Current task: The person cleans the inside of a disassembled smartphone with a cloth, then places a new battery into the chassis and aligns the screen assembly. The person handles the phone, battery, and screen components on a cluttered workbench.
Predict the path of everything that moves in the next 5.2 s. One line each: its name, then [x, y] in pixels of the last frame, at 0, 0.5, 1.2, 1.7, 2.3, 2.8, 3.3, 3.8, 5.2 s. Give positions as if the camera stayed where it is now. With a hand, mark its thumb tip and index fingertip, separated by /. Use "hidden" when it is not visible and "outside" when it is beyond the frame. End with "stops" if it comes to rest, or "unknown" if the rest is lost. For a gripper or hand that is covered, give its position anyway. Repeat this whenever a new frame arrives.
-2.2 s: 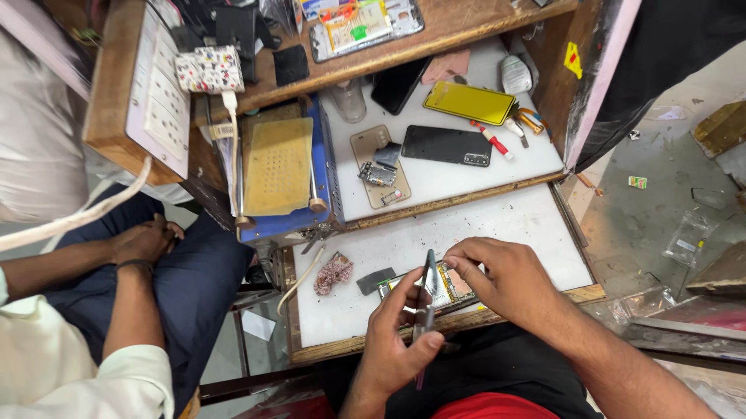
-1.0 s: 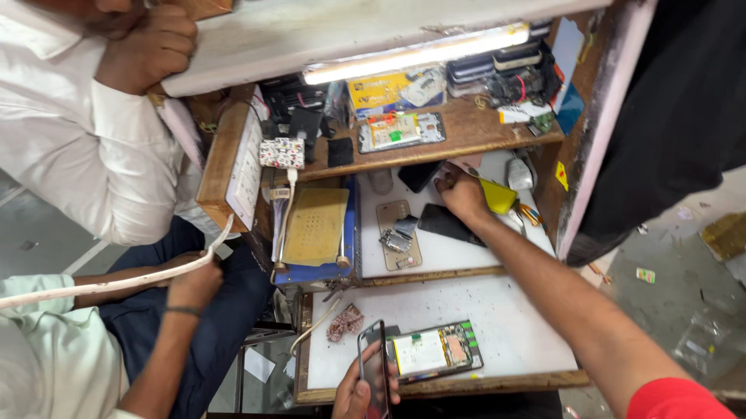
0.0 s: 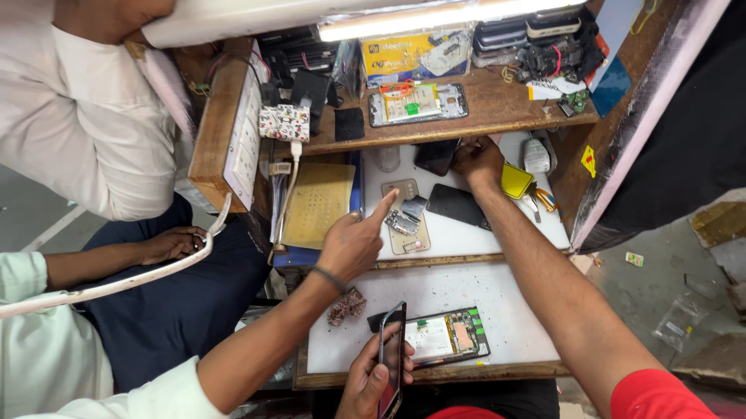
phone mid-frame with metal plate: [392, 358] [412, 321] [461, 309] [469, 312] [453, 310] [405, 304] [424, 295] [410, 293] [417, 304]
left hand: [380, 362]/[396, 326] [400, 346]/[431, 322] [433, 351]/[461, 326] [471, 378]/[444, 320] [463, 380]/[443, 323] [388, 338]/[426, 317] [362, 321]/[407, 310] [361, 317]/[402, 304] [365, 329]/[410, 320]
right hand: [461, 146]/[462, 140] [482, 313]/[474, 304] [475, 317]/[464, 300] [469, 320]/[469, 303] [474, 319]/[474, 317] [494, 321]/[488, 332] [512, 328]/[508, 321] [503, 327]/[499, 313] [508, 330]/[500, 321]

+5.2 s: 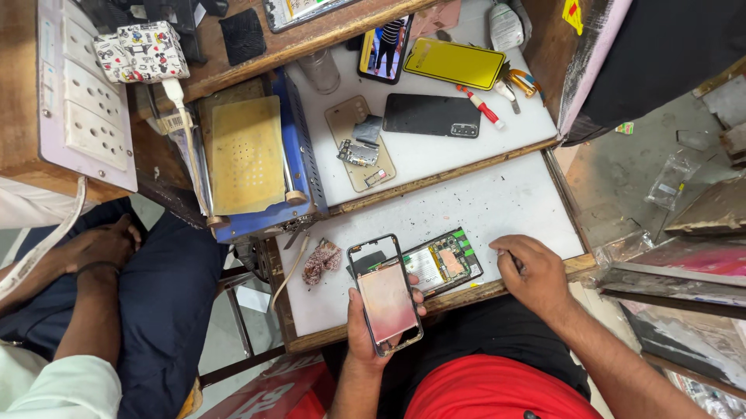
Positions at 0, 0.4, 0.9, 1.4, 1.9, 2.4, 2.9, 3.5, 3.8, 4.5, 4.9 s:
phone mid-frame with metal plate: [385, 296] [367, 296] [361, 244] [332, 252] stops
small metal shield cover with black flap: [360, 145] [360, 145] [360, 145] [369, 133] [375, 140] [392, 167] [399, 210] [358, 300] [370, 306] [448, 258] [443, 256]
left hand: [344, 287]/[394, 264] [335, 299]/[377, 268] [371, 263]/[350, 233] [383, 160]/[362, 138] [383, 159]/[352, 133] [405, 193]/[370, 163] [416, 244]/[363, 187] [381, 311]/[325, 259] [389, 314]/[353, 258] [459, 281]/[441, 236] [453, 276]/[441, 242]
right hand: [504, 251]/[494, 243] [484, 269]/[483, 241] [474, 296]/[460, 262] [473, 259]/[469, 237] [466, 270]/[462, 260] [410, 163]/[403, 181] [415, 208]/[413, 219] [444, 268]/[432, 249] [467, 267]/[459, 237] [483, 252]/[473, 244] [468, 267]/[458, 253]

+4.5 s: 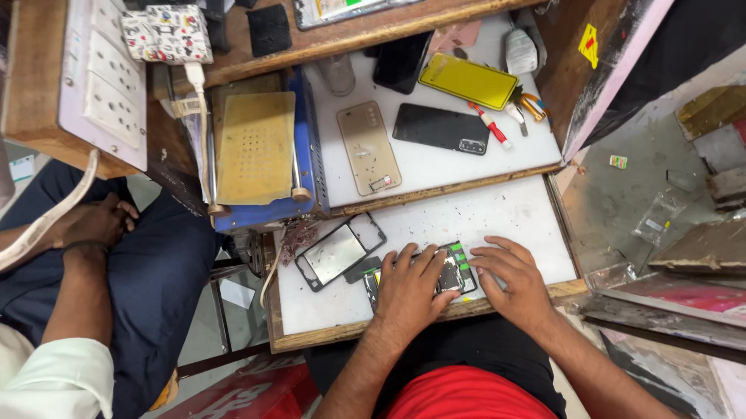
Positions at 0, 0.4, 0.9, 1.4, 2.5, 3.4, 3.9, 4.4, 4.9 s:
phone mid-frame with metal plate: [339, 250] [339, 250] [339, 250] [339, 250] [360, 248] [356, 238] [374, 233] [497, 252] [508, 225]
left hand: [457, 298]/[443, 253] [452, 293]/[442, 259] [410, 287]/[391, 252] [306, 334]/[271, 298] [360, 280]/[342, 239] [312, 250]/[372, 220] [327, 254]/[396, 221] [451, 256]/[480, 261] [320, 235]/[315, 238]
right hand: [483, 272]/[474, 263] [467, 286]/[458, 270] [460, 280]/[458, 267] [460, 279]/[444, 255] [436, 311]/[414, 290] [452, 301]/[442, 289] [429, 295]/[419, 291] [515, 261]/[485, 210] [547, 228]/[496, 184]

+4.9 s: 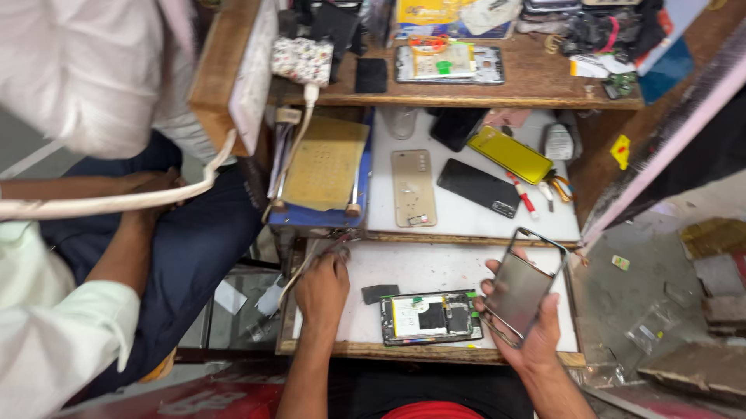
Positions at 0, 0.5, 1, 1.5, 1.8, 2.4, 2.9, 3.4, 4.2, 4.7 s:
phone mid-frame with metal plate: [523, 286] [513, 250] [520, 247] [528, 251] [528, 257] [512, 256] [516, 261] [512, 259] [512, 257] [525, 264]
small red patterned cloth: [337, 250] hidden hidden hidden hidden hidden hidden hidden hidden [449, 300]
left hand: [346, 258]/[340, 259] [475, 286]/[475, 278] [468, 297]/[480, 289] [457, 312]/[468, 301] [421, 321]/[433, 311] [486, 319]/[491, 304] [472, 313]/[490, 303] [476, 314]/[490, 304] [468, 310]/[486, 297] [454, 303]/[457, 293]
right hand: [560, 294]/[517, 249] [540, 271]/[505, 210] [546, 281]/[516, 212] [553, 277]/[529, 214] [561, 282]/[529, 225] [546, 290]/[512, 227] [544, 300]/[514, 230] [548, 295]/[515, 228] [542, 294]/[514, 229] [552, 310]/[526, 236]

